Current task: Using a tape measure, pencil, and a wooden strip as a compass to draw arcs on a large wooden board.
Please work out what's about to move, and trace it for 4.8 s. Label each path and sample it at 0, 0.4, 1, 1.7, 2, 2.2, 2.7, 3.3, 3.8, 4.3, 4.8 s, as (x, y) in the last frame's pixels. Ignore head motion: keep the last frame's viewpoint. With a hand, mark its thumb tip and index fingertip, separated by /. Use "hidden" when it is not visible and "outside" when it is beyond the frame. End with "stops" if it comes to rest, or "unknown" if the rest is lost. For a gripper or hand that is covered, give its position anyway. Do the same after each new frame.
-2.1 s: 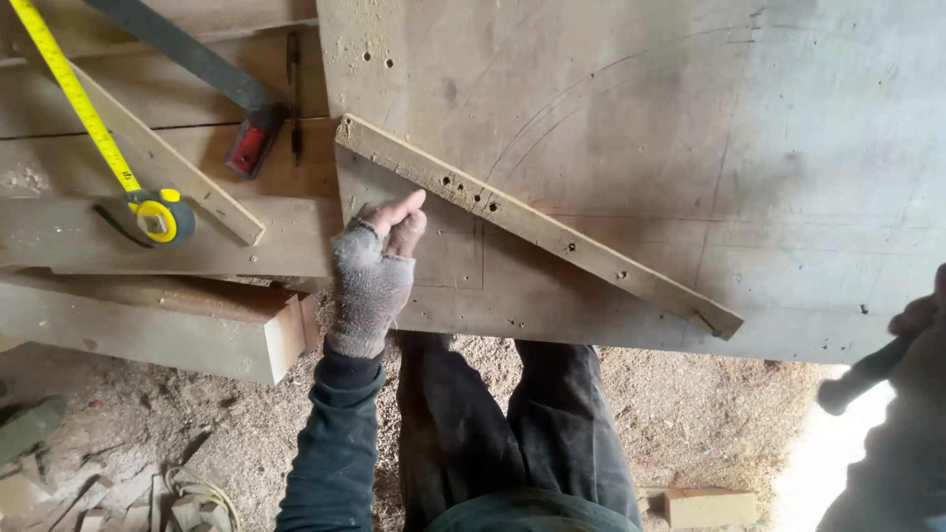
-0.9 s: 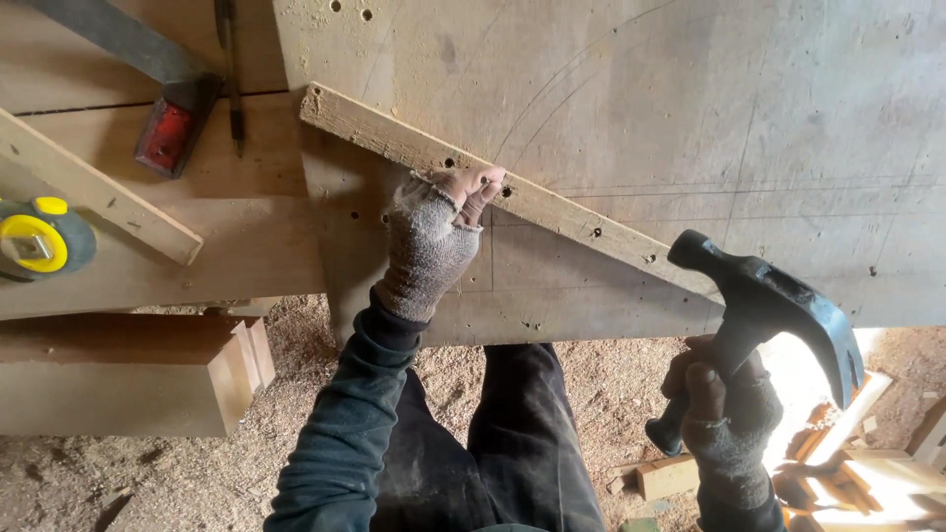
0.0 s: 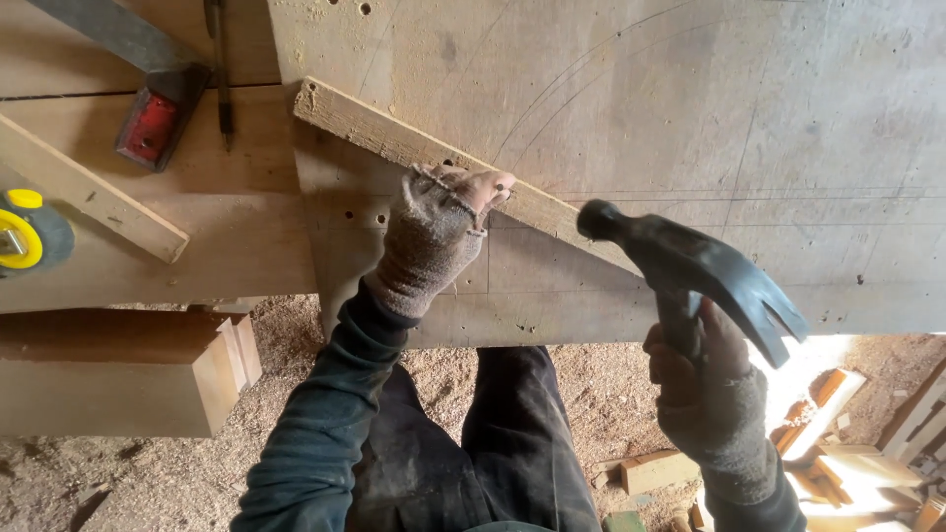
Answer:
claw hammer: (680, 288) (636, 289) (595, 284) (590, 294) (577, 272) (614, 314) (568, 283) (567, 278) (610, 230) outside outside
small metal nail: (507, 191) (506, 199) hidden hidden hidden (500, 207) hidden hidden (508, 200) (528, 172) (528, 172)
left hand: (491, 184)/(505, 181) (489, 188)/(512, 179) (494, 190)/(513, 175) (492, 190)/(510, 172) (489, 183)/(516, 180) (498, 187)/(521, 184) (509, 183)/(486, 196) (501, 189)/(500, 192) (505, 190)/(497, 192) (432, 184)/(397, 100) (439, 163)/(404, 87)
right hand: (675, 347)/(710, 297) (648, 346)/(655, 323) (612, 329)/(598, 293) (614, 340)/(599, 303) (597, 336)/(591, 292) (612, 356)/(612, 342) (573, 336)/(570, 292) (575, 332)/(572, 292) (622, 294)/(624, 255) (920, 299)/(920, 294) (546, 234)/(564, 198)

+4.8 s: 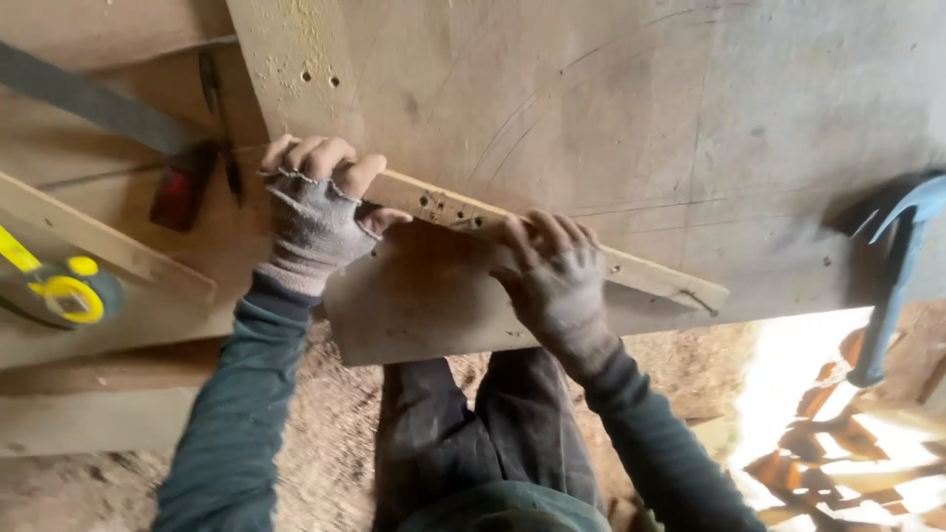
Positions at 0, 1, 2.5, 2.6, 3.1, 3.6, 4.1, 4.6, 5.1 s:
claw hammer: (899, 266) (899, 266) (899, 266) (899, 266) (899, 266) (899, 266) (899, 266) (899, 266) (856, 256)
wooden strip with drilled holes: (500, 225) (577, 148) (503, 273) (511, 268) (516, 241) (528, 189) (535, 170) (540, 180) (542, 166)
left hand: (406, 221)/(371, 160) (362, 358)/(367, 364) (361, 354)/(366, 369) (359, 355)/(364, 369) (361, 357)/(362, 359) (350, 344)/(333, 329) (501, 144)/(483, 143) (490, 153)/(461, 151) (667, 356)/(638, 326)
right hand: (513, 261)/(522, 231) (575, 181)/(589, 127) (500, 288)/(495, 248) (501, 290)/(497, 250) (506, 274)/(507, 219) (525, 231)/(543, 169) (528, 205)/(538, 162) (794, 260)/(799, 228) (819, 319)/(822, 313)

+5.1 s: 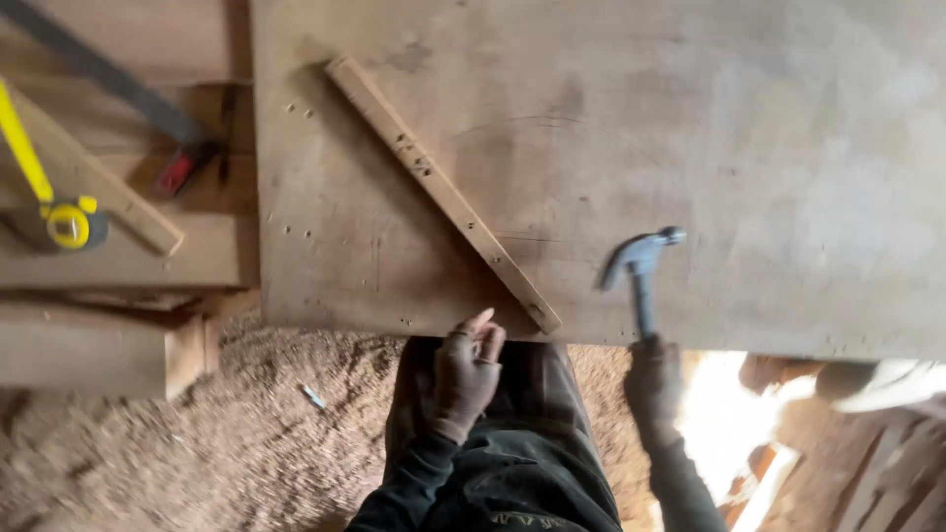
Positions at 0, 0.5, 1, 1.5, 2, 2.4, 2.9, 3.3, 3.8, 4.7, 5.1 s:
claw hammer: (641, 288) (333, 239) (263, 197) (277, 279) stops
wooden strip with drilled holes: (443, 195) (443, 195) (430, 175) (514, 140) (595, 136) (633, 157) (630, 158) (673, 200) (678, 219) (682, 239) (676, 210)
left hand: (498, 328)/(486, 309) (321, 253)/(306, 248) (288, 224)/(250, 216) (382, 286)/(359, 326) (400, 279)/(379, 303) (396, 285)/(402, 297) (631, 356)/(626, 353) (709, 317)/(719, 332) (710, 323)/(722, 337) (714, 307)/(726, 329) (710, 300)/(713, 327)
right hand: (636, 346)/(640, 344) (420, 309)/(402, 275) (417, 136)/(375, 150) (521, 86)/(491, 85) (611, 84)/(603, 73) (673, 102)/(660, 88) (661, 111)/(655, 94) (725, 158)/(720, 138) (739, 185)/(739, 164) (758, 215)/(752, 199) (736, 181)/(744, 164)

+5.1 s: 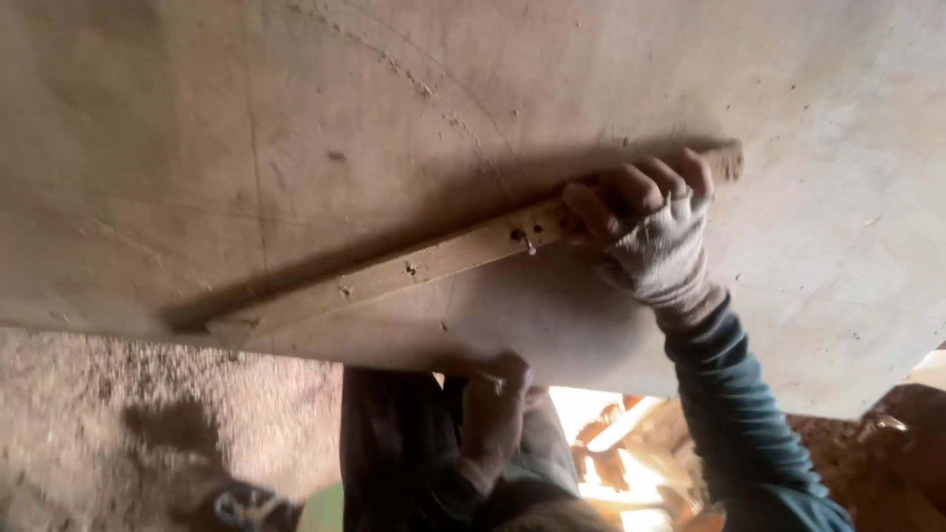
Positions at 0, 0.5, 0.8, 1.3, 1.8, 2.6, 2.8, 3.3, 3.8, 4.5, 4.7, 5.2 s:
wooden strip with drilled holes: (480, 244) (444, 222) (413, 202) (366, 130) (272, 49) (271, 59) (278, 66) (202, 58) (30, 72) (35, 94) outside outside
left hand: (526, 368)/(514, 409) (530, 384)/(528, 408) (534, 384)/(540, 410) (548, 394)/(552, 400) (380, 449)/(388, 461) outside outside outside outside outside outside outside
right hand: (578, 219)/(592, 196) (528, 170)/(513, 133) (479, 101)/(456, 81) (410, 55)/(389, 21) (310, 134)/(339, 54) (269, 108)/(314, 85) (273, 108)/(312, 99) (215, 105)/(223, 79) (103, 132)/(91, 76) (93, 184)/(59, 108) (30, 202)/(3, 138) (25, 193)/(16, 127)

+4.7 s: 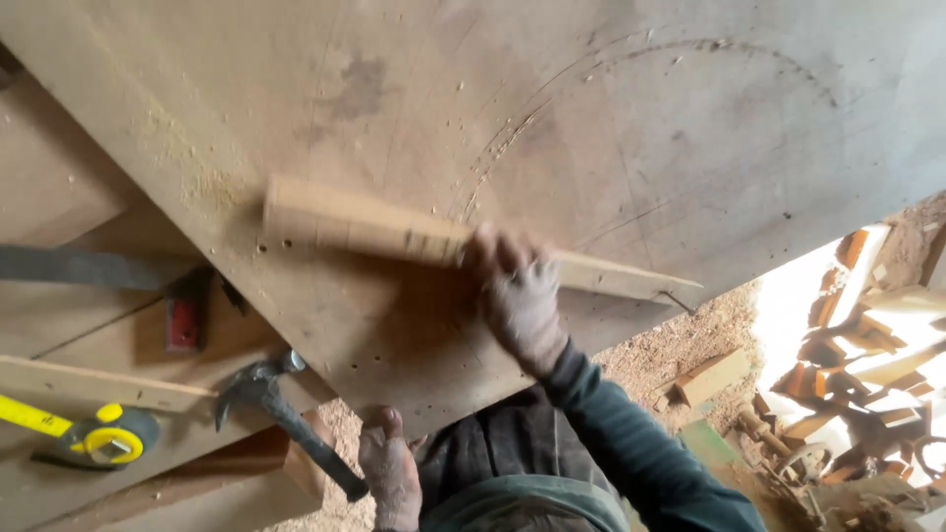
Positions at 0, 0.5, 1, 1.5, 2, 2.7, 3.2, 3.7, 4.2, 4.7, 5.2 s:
claw hammer: (288, 418) (288, 418) (288, 418) (288, 418) (288, 418) (288, 418) (288, 418) (291, 431) (280, 449) (738, 420) (921, 359)
wooden strip with drilled holes: (476, 248) (478, 239) (567, 106) (503, 155) (485, 304) (483, 303) (496, 228) (496, 228) (496, 228) (496, 228) (515, 234)
left hand: (387, 402)/(394, 415) (392, 404)/(398, 410) (385, 402)/(392, 410) (385, 405)/(399, 421) (388, 403)/(395, 425) (389, 398)/(399, 415) (396, 398)/(391, 404) (369, 484)/(320, 493) (339, 492)/(335, 493) (658, 503)/(601, 468) (613, 234)/(536, 235)
right hand: (495, 263)/(490, 221) (496, 257)/(497, 207) (565, 142)/(590, 101) (526, 232)/(523, 176) (489, 316)/(473, 279) (483, 308)/(474, 281) (513, 372)/(506, 359) (654, 390)/(655, 370) (598, 485)/(578, 463) (659, 468)/(656, 452) (919, 363)/(918, 366)

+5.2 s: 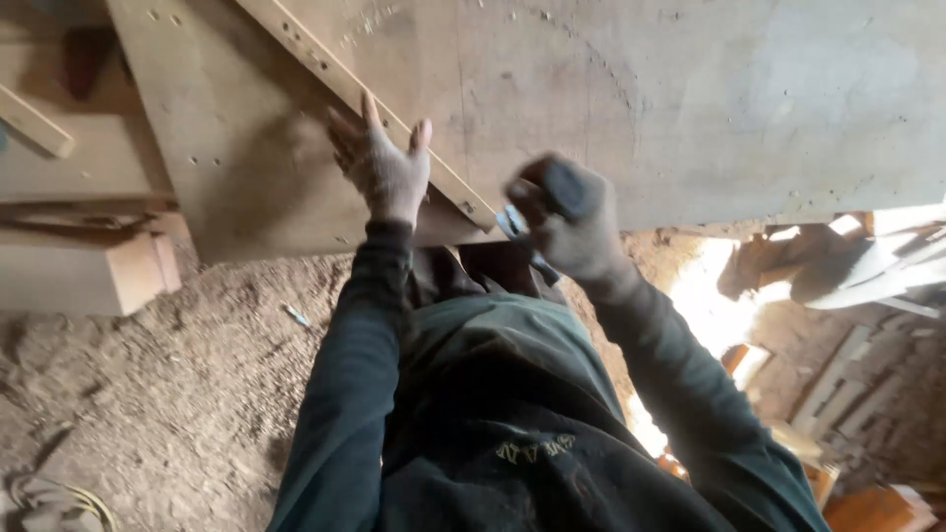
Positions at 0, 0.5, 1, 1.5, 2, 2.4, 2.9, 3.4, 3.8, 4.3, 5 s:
claw hammer: (540, 214) (422, 235) (570, 238) (573, 229) (574, 245) (574, 259) (501, 214) (497, 238) (432, 209) (399, 223) (413, 222)
wooden strip with drilled holes: (352, 95) (347, 88) (349, 88) (345, 86) (343, 84) (343, 85) (345, 75) (345, 84) (340, 84) (332, 72) (327, 64)
left hand: (425, 125)/(361, 93) (404, 109)/(363, 85) (400, 103)/(366, 85) (404, 102)/(364, 83) (404, 107)/(359, 83) (403, 113)/(341, 83) (438, 194)/(436, 142) (425, 217)/(445, 191) (435, 204)/(462, 192) (447, 209)/(466, 197) (451, 182)/(462, 169)
right hand: (509, 183)/(513, 191) (390, 225)/(396, 146) (543, 364)/(561, 320) (570, 360)/(570, 327) (576, 363)/(585, 353) (590, 376)/(597, 368) (485, 76)/(493, 143) (654, 309)/(594, 301) (457, 204)/(407, 210) (547, 177)/(448, 145) (585, 270)/(517, 230)

